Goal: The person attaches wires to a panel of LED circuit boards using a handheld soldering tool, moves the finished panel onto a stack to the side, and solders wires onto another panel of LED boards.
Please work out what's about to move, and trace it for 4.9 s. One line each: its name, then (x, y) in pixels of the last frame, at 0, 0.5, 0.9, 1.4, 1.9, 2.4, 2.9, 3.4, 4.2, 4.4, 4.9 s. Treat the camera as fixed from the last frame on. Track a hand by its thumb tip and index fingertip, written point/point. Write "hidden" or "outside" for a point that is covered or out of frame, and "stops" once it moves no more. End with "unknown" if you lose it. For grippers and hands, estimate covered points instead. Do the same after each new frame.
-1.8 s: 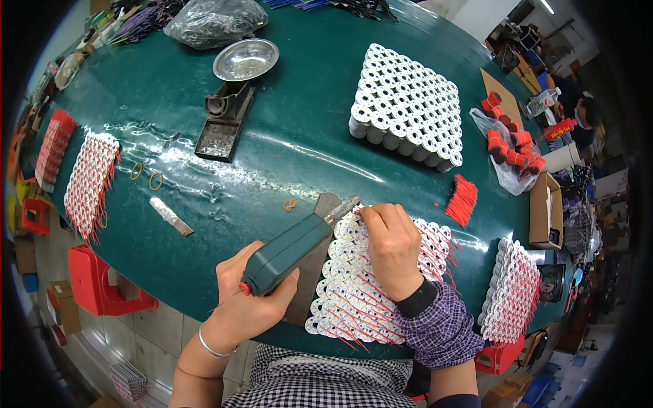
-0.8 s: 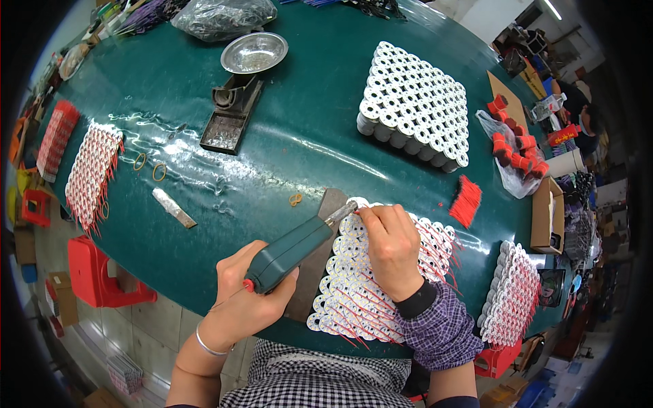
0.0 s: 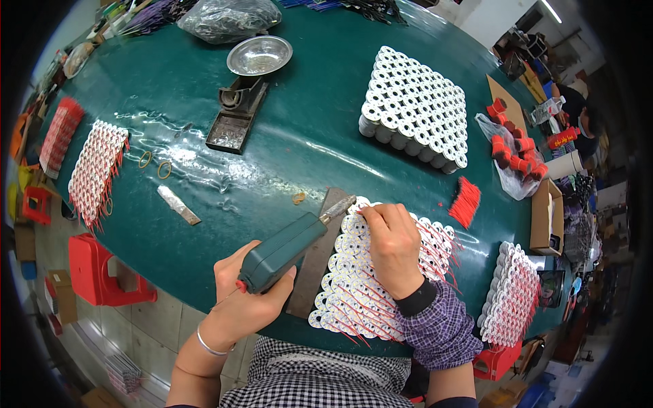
dark green soldering gun: (284, 250) (293, 248) (265, 243) (270, 250) (294, 262) (292, 264) (282, 266) (294, 263) (289, 260) (277, 264) (278, 267)
small bunch of short red wires: (360, 211) (359, 211) (359, 210) (365, 223) (362, 224) (362, 223) (363, 224) (363, 224) (361, 222) (362, 224) (356, 228)
left hand: (289, 269)/(284, 262) (296, 265)/(289, 259) (283, 274)/(273, 256) (285, 283)/(277, 258) (298, 284)/(291, 274) (296, 284)/(287, 281) (292, 290)/(285, 278) (295, 284)/(287, 275) (295, 282)/(289, 273) (289, 287)/(284, 276) (287, 289)/(282, 274)
right hand: (369, 226)/(368, 211) (368, 223)/(368, 211) (369, 222)/(367, 211) (375, 234)/(373, 225) (374, 237)/(371, 226) (372, 237)/(369, 226) (373, 237)/(370, 227) (376, 236)/(370, 226) (370, 237)/(369, 225) (370, 236)/(368, 225) (368, 239)/(362, 230)

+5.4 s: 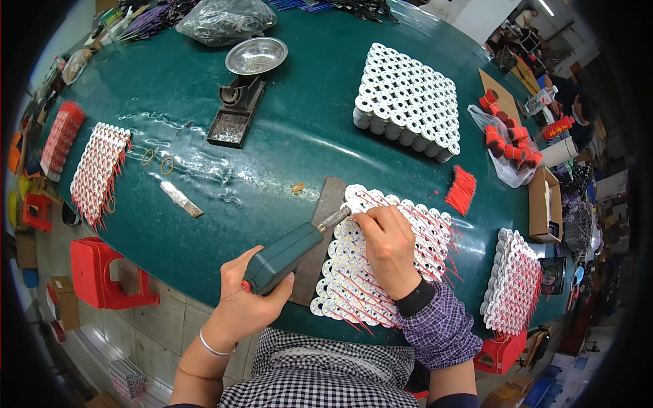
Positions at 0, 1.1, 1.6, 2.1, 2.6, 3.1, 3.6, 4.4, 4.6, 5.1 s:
dark green soldering gun: (285, 255) (281, 268) (285, 269) (267, 269) (272, 273) (276, 276) (233, 260) (223, 227) stops
small bunch of short red wires: (353, 216) (357, 230) (358, 230) (361, 230) (353, 233) (353, 234) (354, 234) hidden hidden hidden
left hand: (290, 275)/(282, 268) (288, 288)/(283, 277) (289, 289)/(282, 283) (280, 290)/(274, 276) (281, 294)/(274, 283) (282, 294)/(276, 289) (258, 288)/(250, 264) (232, 261)/(234, 244) (232, 259)/(236, 244) (236, 257)/(238, 243)
right hand: (366, 227)/(361, 217) (369, 240)/(365, 232) (372, 241)/(367, 232) (370, 238)/(368, 234) (362, 244)/(358, 237) (360, 242)/(357, 237) (365, 248)/(361, 239) outside outside unknown

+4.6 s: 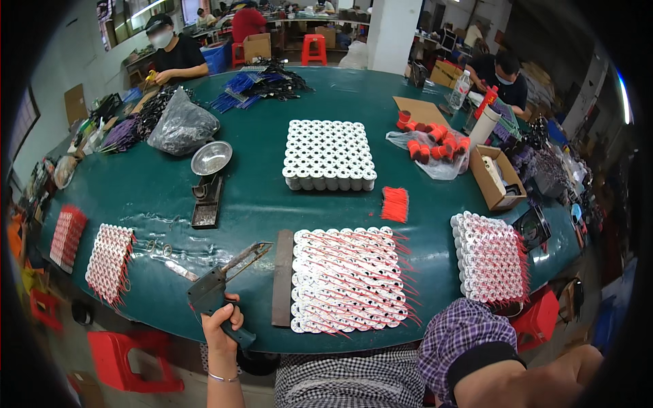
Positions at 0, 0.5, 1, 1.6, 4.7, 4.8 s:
right hand: (395, 380)/(400, 377) outside outside outside unknown

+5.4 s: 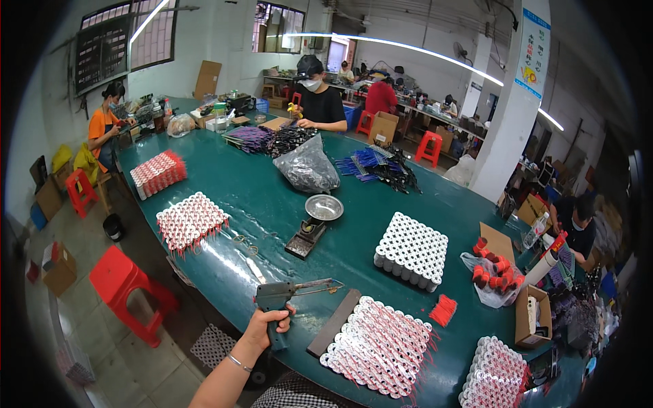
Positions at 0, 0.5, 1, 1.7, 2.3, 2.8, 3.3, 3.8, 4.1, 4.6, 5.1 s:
dark green soldering gun: (279, 295) (278, 294) (278, 293) (279, 298) (263, 299) (271, 304) stops
small bunch of short red wires: hidden hidden hidden hidden hidden hidden (446, 315) (448, 312) (437, 304) (414, 310) (387, 319)
left hand: (284, 313)/(288, 308) (284, 311)/(288, 307) (285, 309)/(288, 306) (285, 315)/(291, 312) (264, 319)/(270, 313) (278, 323)/(284, 317) (278, 326)/(284, 319) (277, 323)/(284, 317) stops

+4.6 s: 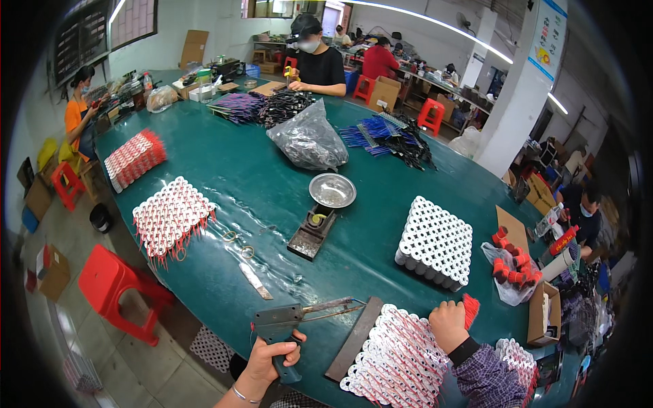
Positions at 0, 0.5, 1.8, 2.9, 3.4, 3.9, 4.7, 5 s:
dark green soldering gun: (281, 320) (279, 323) (312, 374) (307, 377) (293, 382) (294, 385) (303, 387) (307, 388)
small bunch of short red wires: (434, 311) (414, 336) (378, 350) (372, 352) (373, 352) (372, 362) stops
left hand: (290, 344)/(298, 335) (290, 347)/(294, 338) (317, 388)/(314, 381) (314, 389)/(312, 381) (305, 395)/(302, 384) (304, 398)/(302, 386) (310, 400)/(309, 390) (312, 398)/(310, 390)
right hand: (440, 319)/(441, 318) (420, 341)/(419, 338) (386, 359)/(383, 350) (378, 360)/(378, 353) (381, 361)/(379, 353) (380, 372)/(379, 363) stops

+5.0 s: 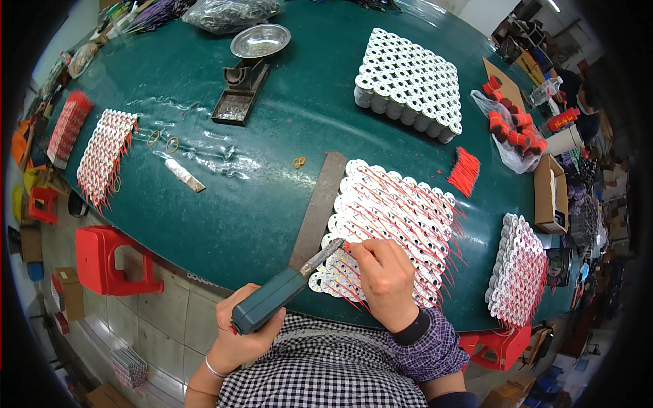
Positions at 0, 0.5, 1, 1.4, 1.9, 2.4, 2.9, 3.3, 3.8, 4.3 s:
dark green soldering gun: (272, 297) (253, 300) (269, 295) (272, 296) (256, 299) (272, 297) (265, 298) (261, 301) (243, 302) (227, 298)
small bunch of short red wires: (348, 247) (349, 245) (350, 248) (349, 249) (349, 249) (348, 249) (349, 247) (349, 249) (386, 264) (461, 179)
left hand: (283, 310)/(276, 300) (272, 315)/(265, 300) (282, 311)/(277, 302) (284, 311)/(278, 302) (274, 314)/(267, 300) (284, 311)/(279, 301) (281, 313)/(275, 302) (277, 315)/(270, 303) (268, 319)/(257, 302) (254, 316)/(241, 295)
right hand: (362, 261)/(357, 245) (361, 259)/(357, 246) (362, 256)/(358, 246) (360, 258)/(358, 248) (359, 258)/(358, 248) (360, 257)/(358, 248) (360, 255)/(359, 248) (359, 255)/(359, 250) (397, 268)/(397, 266) (466, 185)/(467, 183)

